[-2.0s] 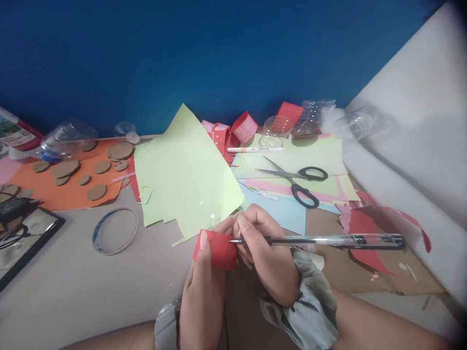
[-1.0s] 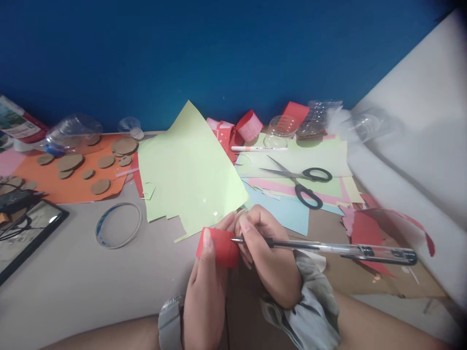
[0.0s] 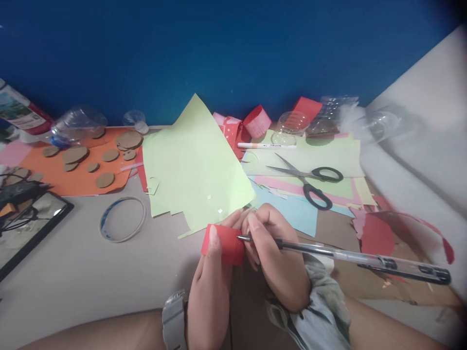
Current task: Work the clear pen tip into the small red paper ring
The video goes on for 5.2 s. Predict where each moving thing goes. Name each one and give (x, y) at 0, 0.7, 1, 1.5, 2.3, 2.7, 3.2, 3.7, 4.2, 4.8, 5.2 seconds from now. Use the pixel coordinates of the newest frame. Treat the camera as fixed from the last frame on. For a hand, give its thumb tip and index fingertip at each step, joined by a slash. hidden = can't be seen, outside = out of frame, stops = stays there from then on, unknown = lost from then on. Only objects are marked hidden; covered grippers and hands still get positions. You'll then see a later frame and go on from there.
clear ballpoint pen: (341, 256) (336, 244) (341, 254) (341, 250) (343, 256) (339, 254) (340, 253) (347, 264) (344, 258) stops

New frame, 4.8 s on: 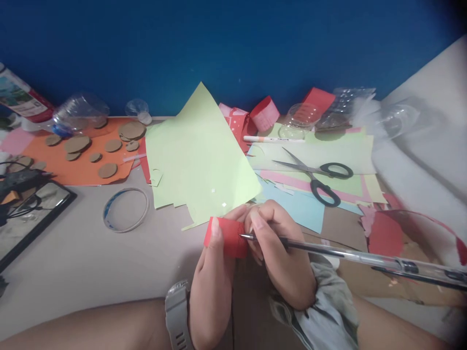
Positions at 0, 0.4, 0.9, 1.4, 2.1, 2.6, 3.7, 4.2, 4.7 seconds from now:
clear ballpoint pen: (355, 257) (355, 256) (355, 253) (356, 255) (354, 258) (353, 257) (348, 250) (347, 264) (347, 264)
right hand: (247, 207)/(258, 239) (245, 207)/(256, 238) (242, 208)/(256, 238) (246, 211)/(257, 239) (244, 212)/(256, 242) (243, 210)/(256, 242) (240, 215)/(257, 246) (248, 216)/(256, 248) (247, 216)/(256, 249)

